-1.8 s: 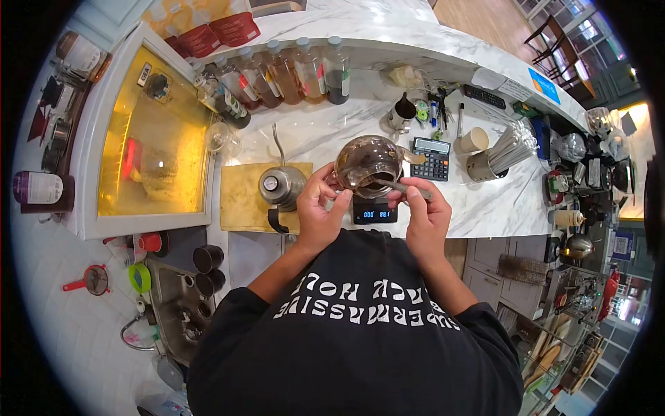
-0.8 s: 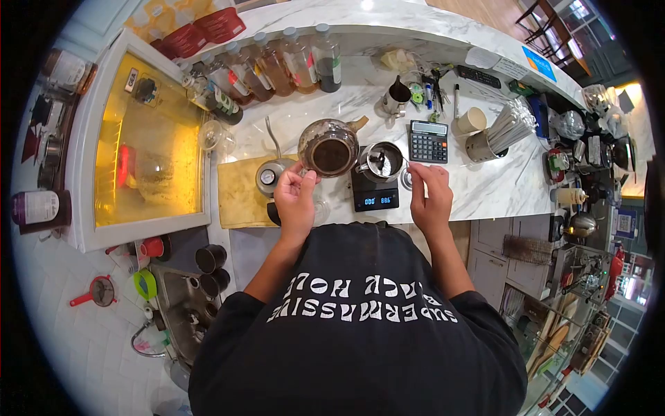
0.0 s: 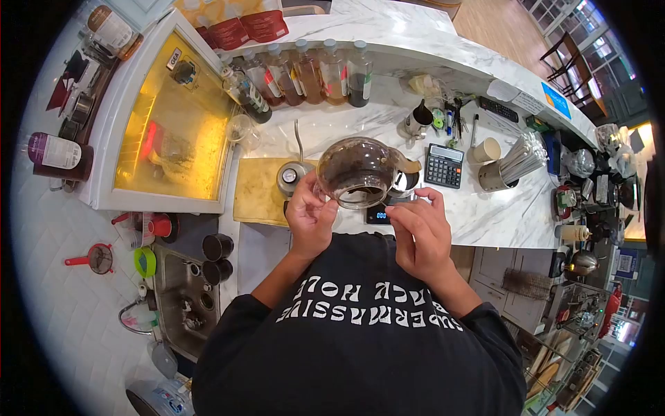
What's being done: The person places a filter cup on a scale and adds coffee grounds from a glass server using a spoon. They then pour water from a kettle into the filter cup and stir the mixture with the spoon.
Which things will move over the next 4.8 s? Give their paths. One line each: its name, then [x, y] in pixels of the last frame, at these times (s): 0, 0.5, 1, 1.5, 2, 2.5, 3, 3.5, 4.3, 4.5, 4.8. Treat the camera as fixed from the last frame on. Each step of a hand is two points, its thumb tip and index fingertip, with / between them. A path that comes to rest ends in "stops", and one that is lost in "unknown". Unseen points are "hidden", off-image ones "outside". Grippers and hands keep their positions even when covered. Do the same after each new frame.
glass server with spout: [357, 172] [356, 182] [358, 183] [361, 169] [363, 153] [383, 161] [386, 161] [386, 157] [364, 145] [354, 143] [358, 144]
metal spoon: [377, 202] [370, 215] [385, 205] [406, 194] [427, 180] [413, 191] [404, 191] [402, 189] [429, 176] [444, 178] [429, 185]
left hand: [334, 200]/[321, 203] [337, 211]/[322, 212] [338, 209]/[324, 213] [344, 192]/[332, 198] [346, 175]/[336, 181] [356, 184]/[344, 187] [363, 189]/[348, 189] [366, 184]/[351, 186] [350, 169]/[339, 175] [340, 167]/[332, 174] [342, 167]/[335, 176]
right hand: [392, 217]/[390, 208] [385, 232]/[380, 222] [398, 206]/[389, 195] [429, 198]/[421, 188] [441, 192]/[439, 186] [429, 203]/[430, 196] [419, 208]/[415, 194] [414, 203]/[413, 191] [450, 181]/[441, 173] [464, 183]/[456, 175] [443, 193]/[440, 187]

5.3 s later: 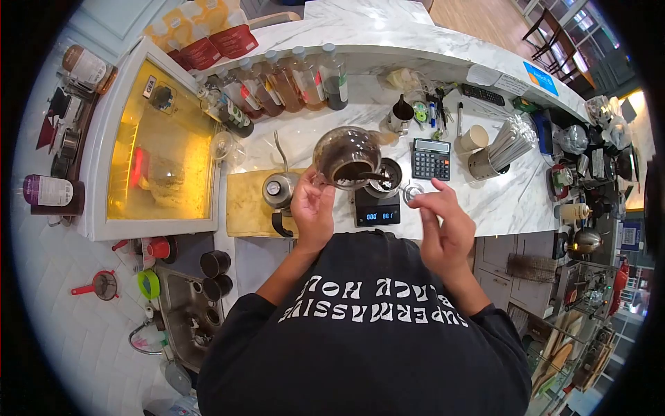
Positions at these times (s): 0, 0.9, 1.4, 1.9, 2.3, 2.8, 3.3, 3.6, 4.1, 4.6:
glass server with spout: [347, 157] [355, 163] [360, 164] [350, 156] [339, 154] [339, 156] [335, 187] [330, 188] [353, 202] [362, 203]
metal spoon: [395, 188] [371, 191] [384, 187] [401, 184] [411, 176] [413, 182] [355, 219] [346, 227] [370, 240] [398, 237]
left hand: [331, 186]/[321, 190] [339, 193]/[325, 197] [347, 189]/[332, 197] [338, 182]/[326, 191] [327, 179]/[317, 188] [326, 182]/[316, 189] [318, 218]/[307, 222] [316, 221]/[304, 226] [336, 234]/[323, 240] [352, 239]/[338, 245]
right hand: [422, 205]/[417, 198] [385, 207]/[380, 196] [397, 185]/[386, 181] [420, 187]/[410, 179] [424, 186]/[421, 177] [428, 196]/[426, 186] [374, 233]/[364, 223] [365, 245]/[355, 235] [389, 255]/[380, 247] [412, 252]/[407, 243]

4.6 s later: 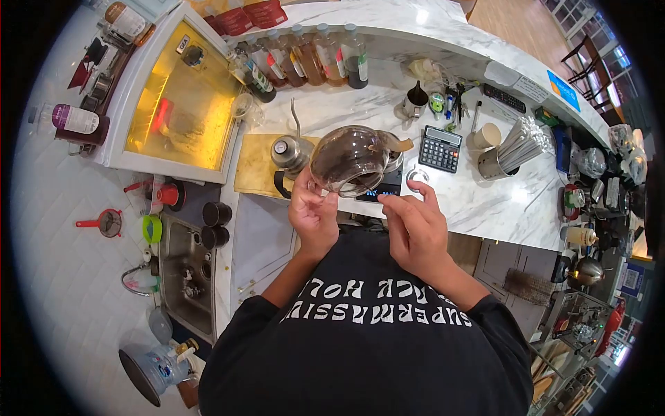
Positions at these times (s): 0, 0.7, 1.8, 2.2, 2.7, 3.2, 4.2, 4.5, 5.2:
glass server with spout: [349, 160] [349, 143] [351, 131] [368, 143] [363, 145] [362, 147] [338, 140] [338, 142] [346, 148]
metal spoon: [374, 193] [387, 155] [413, 141] [388, 163] [386, 166] [390, 159] [403, 155] [404, 151] [371, 172]
left hand: [334, 192]/[320, 196] [337, 169]/[329, 179] [338, 157]/[332, 164] [352, 171]/[341, 176] [350, 173]/[339, 178] [352, 173]/[340, 181] [328, 164]/[322, 174] [326, 164]/[321, 174] [333, 180]/[319, 186]
right hand: [388, 213]/[381, 198] [405, 153]/[395, 149] [435, 160]/[433, 148] [407, 180]/[399, 165] [400, 179]/[395, 167] [403, 156]/[392, 153] [416, 166]/[409, 156] [418, 166]/[409, 155] [393, 191]/[382, 175]

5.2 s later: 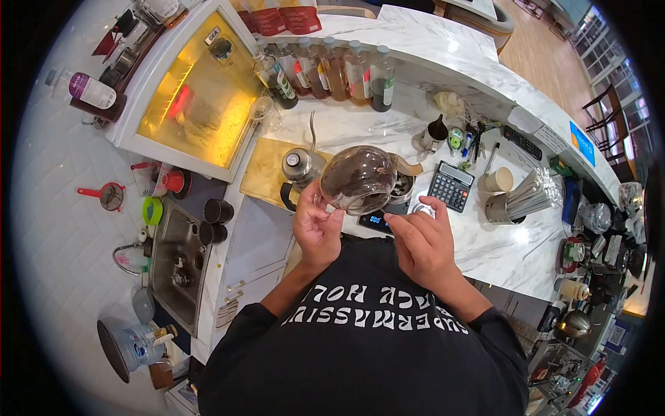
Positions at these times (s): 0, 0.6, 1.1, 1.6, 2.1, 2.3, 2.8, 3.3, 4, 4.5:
glass server with spout: [359, 179] [356, 183] [348, 198] [340, 201] [334, 169] [341, 165] [346, 164] [359, 163] stops
metal spoon: [379, 209] [376, 213] [363, 229] [370, 218] [399, 195] [422, 191] [415, 192] [370, 193] [372, 190] [363, 191]
left hand: [340, 208]/[324, 212] [335, 211]/[323, 216] [330, 226]/[318, 231] [325, 225]/[315, 230] [315, 186]/[308, 196] [320, 182]/[313, 190] [323, 180]/[318, 189] [334, 185]/[320, 183] stops
right hand: [398, 231]/[390, 215] [395, 229]/[385, 217] [379, 245]/[375, 234] [385, 220]/[376, 213] [422, 205]/[414, 196] [440, 203]/[436, 195] [424, 214]/[421, 202] [388, 219]/[377, 198] [386, 215]/[377, 195] [374, 211]/[369, 194]

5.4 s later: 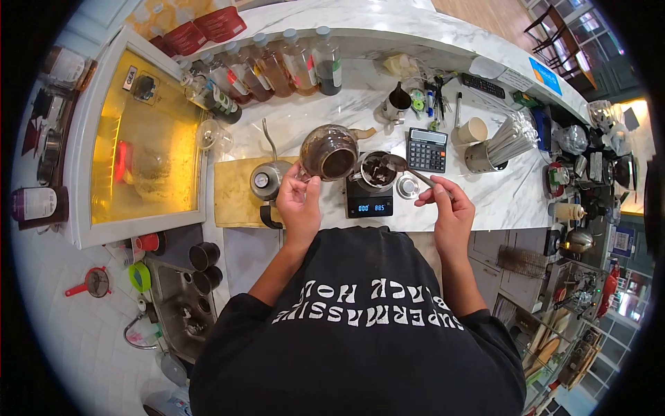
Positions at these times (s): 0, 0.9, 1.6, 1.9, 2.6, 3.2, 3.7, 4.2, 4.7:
glass server with spout: [329, 153] [342, 166] [346, 169] [343, 171] [340, 175] [347, 170] [327, 149] [328, 144] [337, 149]
metal spoon: [418, 175] [366, 198] [370, 200] [372, 199] [364, 202] [373, 189] [398, 177] [396, 171] [377, 182]
left hand: [316, 176]/[308, 184] [324, 194]/[309, 199] [327, 198]/[313, 202] [328, 198]/[310, 205] [326, 203]/[308, 208] [330, 195]/[315, 202] [315, 175]/[306, 184] [314, 169]/[306, 178] [320, 179]/[308, 184]
right hand: [438, 184]/[429, 177] [386, 214]/[374, 201] [388, 219]/[377, 205] [390, 215]/[381, 202] [380, 219]/[369, 207] [388, 188]/[376, 184] [422, 181]/[410, 174] [410, 189]/[403, 177] [398, 199]/[388, 184]

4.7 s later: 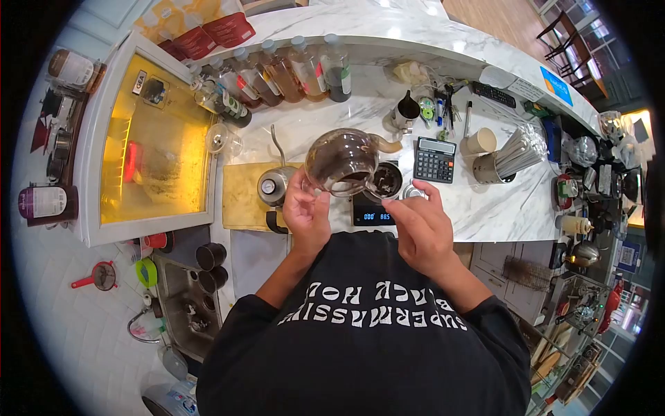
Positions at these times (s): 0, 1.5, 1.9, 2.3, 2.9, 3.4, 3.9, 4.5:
metal spoon: [378, 197] [383, 180] [411, 187] [401, 193] [372, 191] [371, 188] [372, 189] [385, 176]
right hand: [399, 214]/[388, 200] [401, 184]/[390, 177] [430, 196]/[422, 187] [416, 209]/[407, 198] [394, 208]/[382, 191] [395, 206]/[380, 187] [383, 192]/[375, 186] [406, 179]/[395, 173]

